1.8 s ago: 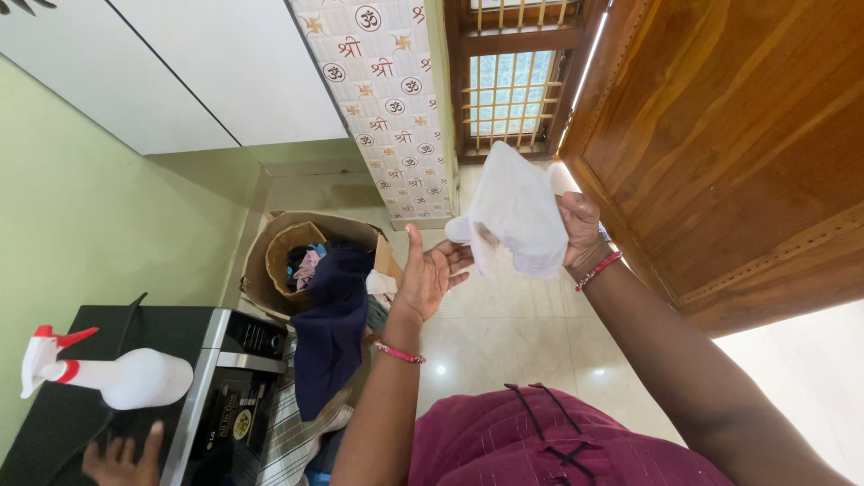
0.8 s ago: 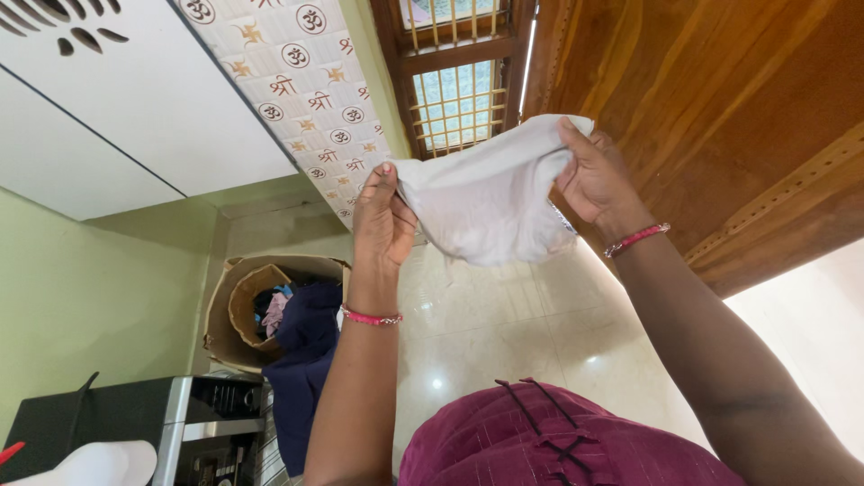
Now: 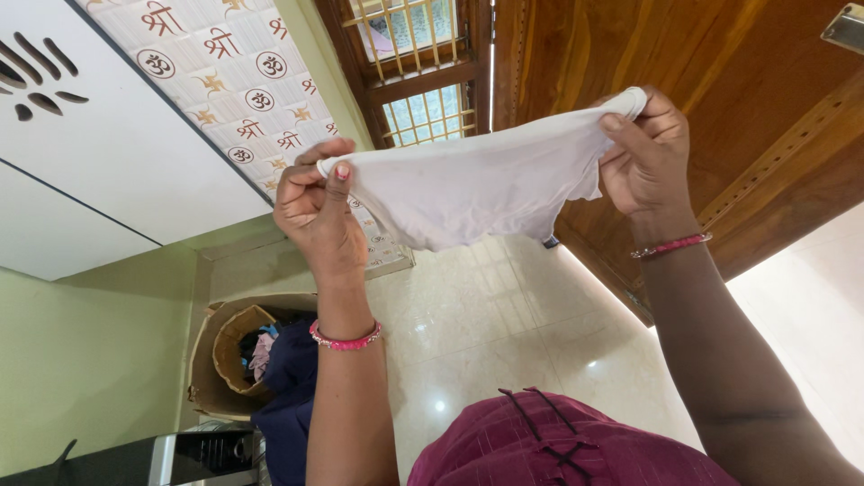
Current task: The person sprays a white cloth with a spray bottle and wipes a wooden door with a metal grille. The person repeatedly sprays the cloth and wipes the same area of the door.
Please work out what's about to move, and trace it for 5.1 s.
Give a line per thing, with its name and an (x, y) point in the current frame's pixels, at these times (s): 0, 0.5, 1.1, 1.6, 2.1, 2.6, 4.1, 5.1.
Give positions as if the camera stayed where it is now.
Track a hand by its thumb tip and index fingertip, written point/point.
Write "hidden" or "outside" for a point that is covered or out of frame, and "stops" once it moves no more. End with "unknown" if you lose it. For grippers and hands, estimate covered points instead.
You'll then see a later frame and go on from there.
white cloth: (473, 182) (489, 171) (490, 237) (476, 234) (463, 246) (473, 249) (345, 280) (184, 338)
left hand: (344, 168)/(331, 178) (397, 164)/(383, 151) (467, 191)/(432, 128) (459, 218)/(448, 201) (443, 200)/(417, 208) (453, 251)/(428, 202) (397, 334)/(386, 322) outside
right hand: (607, 118)/(617, 105) (554, 132)/(557, 98) (489, 183)/(484, 148) (505, 179)/(526, 149) (493, 219)/(464, 205) (471, 216)/(451, 184) (384, 254)/(369, 259) (197, 327)/(192, 316)

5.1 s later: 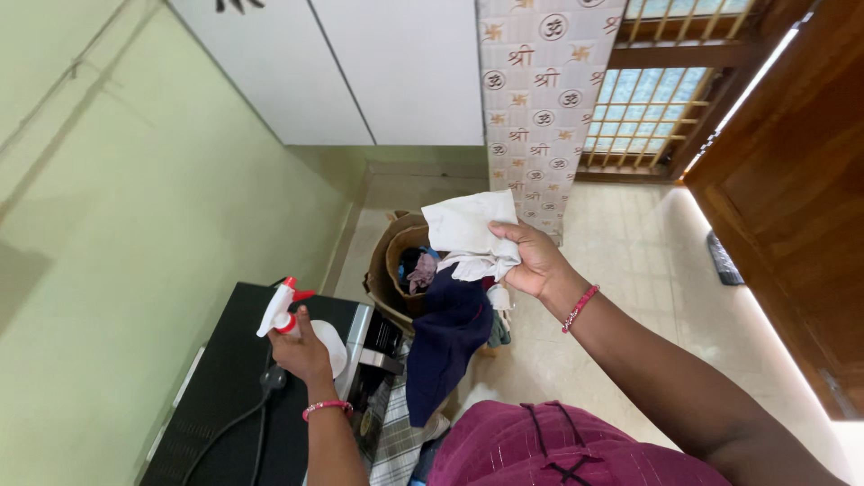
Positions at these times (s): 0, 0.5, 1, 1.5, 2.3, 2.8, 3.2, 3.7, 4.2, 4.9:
white cloth: (470, 232) (633, 213) (795, 196) outside outside outside outside outside outside outside
white spray bottle with red trigger: (305, 337) (588, 202) outside outside outside outside outside outside outside outside
left hand: (302, 306)/(279, 312) (567, 168)/(561, 174) outside outside outside outside outside outside outside outside
right hand: (491, 227)/(477, 215) (663, 208)/(650, 194) (853, 213)/(810, 201) outside outside outside outside outside outside outside

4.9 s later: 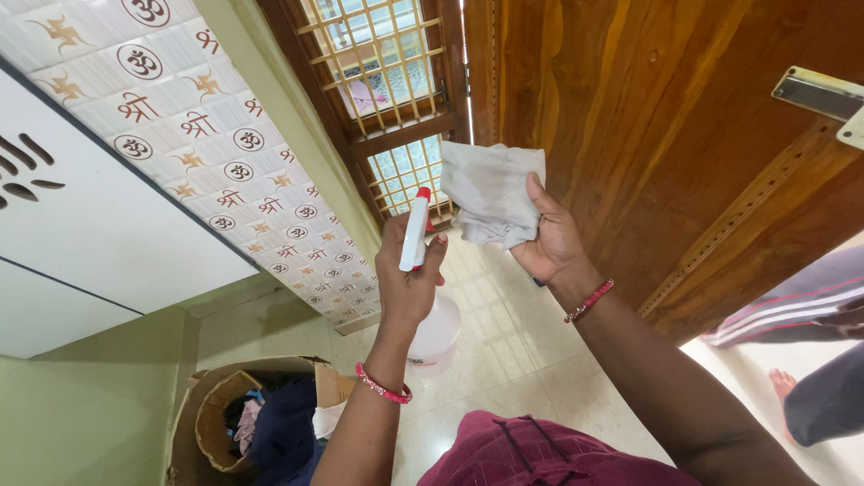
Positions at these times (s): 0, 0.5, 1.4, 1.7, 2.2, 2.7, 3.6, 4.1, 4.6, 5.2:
white cloth: (491, 192) (432, 228) (151, 439) outside outside (173, 397) (535, 84) outside outside outside
white spray bottle with red trigger: (424, 286) (380, 308) outside outside outside outside hidden hidden hidden hidden
left hand: (443, 235)/(425, 221) (385, 268)/(390, 263) (79, 460)/(83, 455) outside outside outside (524, 134)/(536, 87) (599, 33)/outside outside outside
right hand: (533, 176)/(499, 167) (465, 209)/(437, 205) (169, 407)/(153, 410) (116, 459)/(102, 461) (115, 461)/(100, 463) (197, 364)/(179, 366) (603, 59)/(546, 59) outside outside outside

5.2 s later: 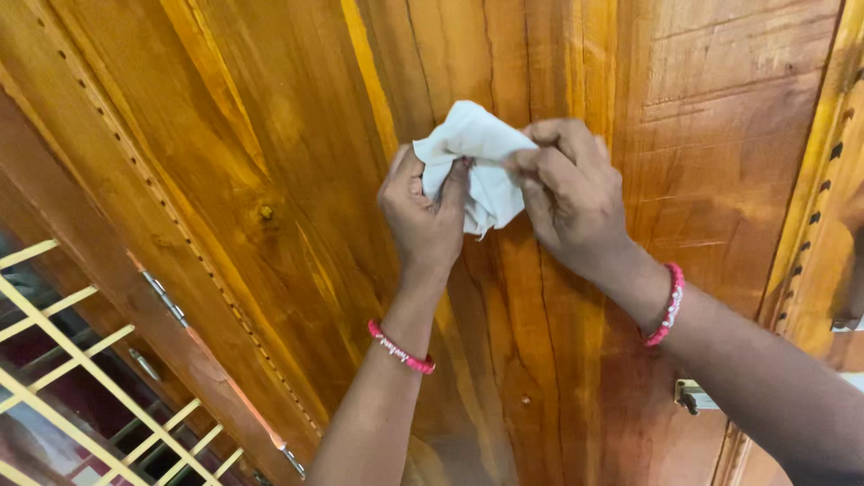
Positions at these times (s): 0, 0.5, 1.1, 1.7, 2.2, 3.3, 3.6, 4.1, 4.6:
white cloth: (475, 165) (471, 115) (436, 122) (400, 121) (342, 120) (308, 104) (283, 131) (272, 133) (283, 126)
left hand: (463, 160)/(457, 147) (477, 137)/(480, 118) (444, 185)/(447, 129) (409, 165)/(407, 130) (355, 165)/(349, 131) (313, 145)/(307, 111) (290, 170)/(283, 139) (292, 167)/(264, 127) (288, 155)/(271, 121)
right hand: (523, 173)/(518, 157) (481, 171)/(486, 120) (447, 179)/(437, 139) (420, 182)/(404, 137) (374, 173)/(350, 135) (351, 143)/(317, 111) (325, 170)/(299, 145) (302, 174)/(276, 143) (311, 159)/(281, 129)

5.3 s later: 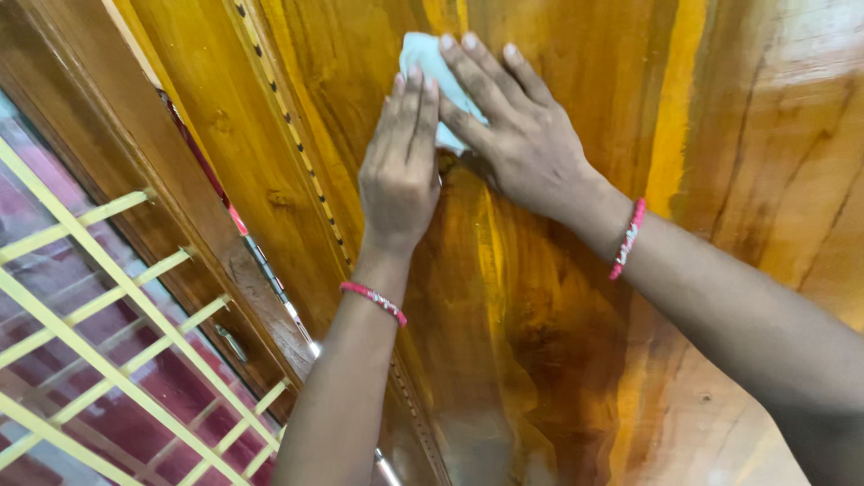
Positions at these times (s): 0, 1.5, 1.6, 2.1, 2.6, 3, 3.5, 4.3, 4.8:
white cloth: (439, 88) (350, 46) (331, 42) (319, 42) (333, 66) (339, 109) (327, 95) (381, 78) (373, 81)
left hand: (423, 123)/(432, 79) (342, 75)/(342, 33) (323, 75)/(318, 30) (316, 79)/(314, 40) (339, 102)/(336, 63) (347, 143)/(346, 110) (328, 134)/(330, 96) (380, 119)/(381, 79) (368, 124)/(369, 81)
right hand: (459, 142)/(434, 91) (360, 89)/(346, 26) (352, 99)/(335, 36) (348, 86)/(323, 33) (366, 89)/(347, 52) (364, 132)/(345, 106) (360, 129)/(327, 91) (414, 97)/(378, 71) (406, 117)/(370, 78)

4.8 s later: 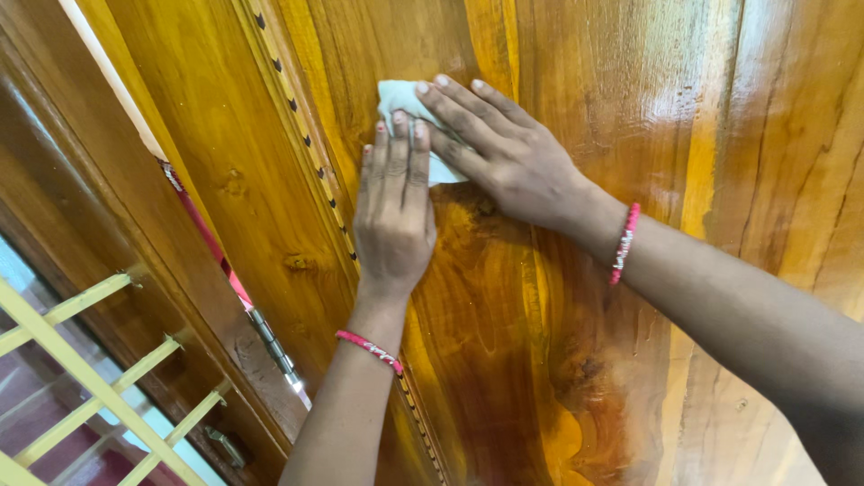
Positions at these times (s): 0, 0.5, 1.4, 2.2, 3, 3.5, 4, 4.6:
white cloth: (421, 126) (432, 93) (480, 122) (511, 86) (509, 64) (505, 83) (470, 102) (440, 108)
left hand: (411, 170)/(420, 126) (412, 135)/(432, 89) (463, 163)/(485, 118) (489, 132)/(514, 84) (487, 96)/(509, 51) (485, 123)/(502, 79) (452, 136)/(469, 97) (423, 139)/(437, 100)
right hand: (455, 159)/(421, 123) (449, 143)/(430, 83) (508, 140)/(475, 110) (533, 110)/(515, 73) (532, 96)/(518, 47) (530, 110)/(508, 71) (504, 133)/(478, 96) (476, 145)/(449, 98)

